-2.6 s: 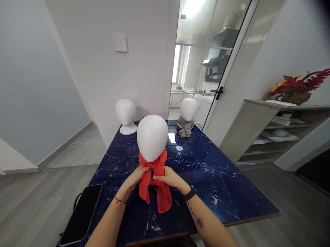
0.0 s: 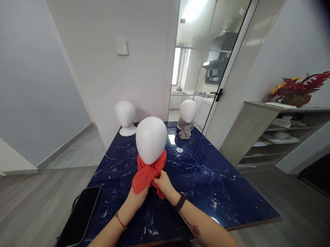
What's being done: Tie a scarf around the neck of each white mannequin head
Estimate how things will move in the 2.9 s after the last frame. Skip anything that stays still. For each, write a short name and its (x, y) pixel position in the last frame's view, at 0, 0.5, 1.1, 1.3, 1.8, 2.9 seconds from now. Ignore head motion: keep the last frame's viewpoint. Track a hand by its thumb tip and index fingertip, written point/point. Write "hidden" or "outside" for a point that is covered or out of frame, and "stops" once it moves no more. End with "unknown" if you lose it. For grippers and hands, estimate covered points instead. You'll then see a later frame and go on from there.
left hand: (149, 180)/(152, 174) (146, 178)/(152, 173) (144, 175)/(139, 167) (145, 176)/(141, 172) (143, 175)/(139, 178) (148, 176)/(149, 178)
right hand: (149, 178)/(151, 175) (149, 177)/(151, 171) (151, 174)/(152, 177) (150, 174)/(152, 176) (150, 169)/(150, 178) (142, 190)/(145, 191)

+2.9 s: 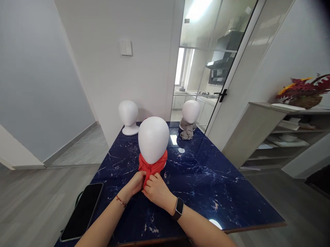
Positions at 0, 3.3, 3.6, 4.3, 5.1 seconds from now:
white mannequin head: (153, 140) hidden (208, 125) stops
coral red scarf: (151, 168) (206, 146) stops
left hand: (150, 175)/(150, 177) (188, 182)/(187, 166) (183, 177)/(185, 166) (154, 169)/(156, 165) (152, 170)/(154, 166)

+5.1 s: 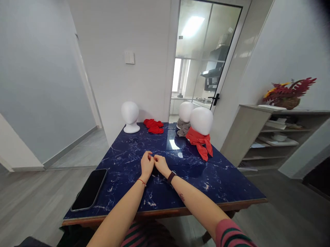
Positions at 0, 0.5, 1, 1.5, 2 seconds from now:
white mannequin head: (130, 115) (130, 115) (130, 114) (130, 115) (139, 117)
bright red scarf: (154, 126) (154, 126) (154, 125) (163, 136) (166, 139)
left hand: (150, 158)/(152, 155) (138, 138)/(136, 135) (134, 130)/(125, 127) (135, 126)/(127, 124) (148, 132)/(140, 130)
right hand: (153, 159)/(155, 163) (154, 151)/(155, 155) (156, 134)/(156, 131) (175, 150)/(174, 153) (178, 154)/(179, 150)

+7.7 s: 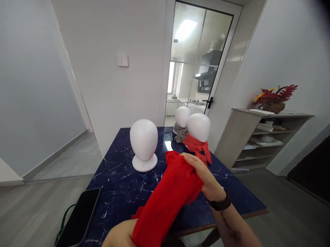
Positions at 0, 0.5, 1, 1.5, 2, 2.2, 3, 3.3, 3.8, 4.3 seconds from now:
bright red scarf: (169, 193) (157, 172) (162, 126) (171, 104) (167, 138) (171, 160) (174, 165) (172, 165) (170, 168) (170, 172)
left hand: (152, 243)/(159, 238) (153, 157)/(150, 170) (136, 142)/(132, 151) (125, 136)/(125, 141) (113, 131)/(116, 129) (122, 140)/(123, 138) (145, 161)/(141, 155) (145, 167)/(140, 161) (152, 174)/(155, 173) (154, 172)/(156, 170)
right hand: (185, 153)/(181, 155) (170, 159)/(160, 160) (192, 121)/(190, 124) (206, 90)/(210, 84) (165, 116)/(163, 113) (162, 131)/(161, 130) (157, 158)/(157, 156) (161, 162)/(161, 160) (164, 167)/(160, 167) (167, 180)/(164, 187)

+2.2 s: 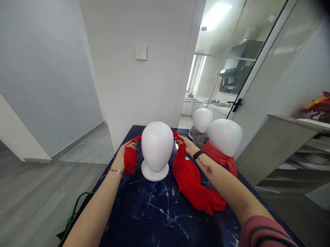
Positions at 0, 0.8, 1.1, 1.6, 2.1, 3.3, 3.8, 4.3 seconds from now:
bright red scarf: (187, 173) (190, 180) (188, 180) (186, 185) (186, 192) (161, 217) (153, 219) (191, 210)
left hand: (132, 141)/(134, 139) (156, 170)/(152, 160) (155, 177)/(150, 168) (163, 188)/(166, 187) (165, 185)/(168, 182) unknown
right hand: (177, 135)/(177, 134) (169, 168)/(169, 163) (174, 175)/(174, 171) (178, 182)/(172, 182) (184, 210)/(178, 214) (134, 191)/(125, 196) (139, 210)/(128, 228) outside/(261, 231)

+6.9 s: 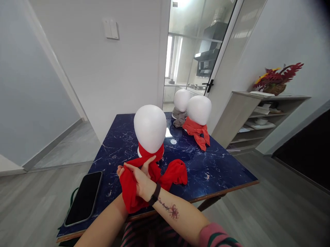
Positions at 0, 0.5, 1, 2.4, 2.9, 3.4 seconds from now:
bright red scarf: (147, 172) (152, 188) (176, 133) (158, 173) (156, 181) (156, 178)
right hand: (124, 161)/(121, 167) outside/(156, 243) (201, 109)/(200, 122) (152, 175)/(147, 174) (146, 173)/(142, 180) (150, 159)/(147, 167)

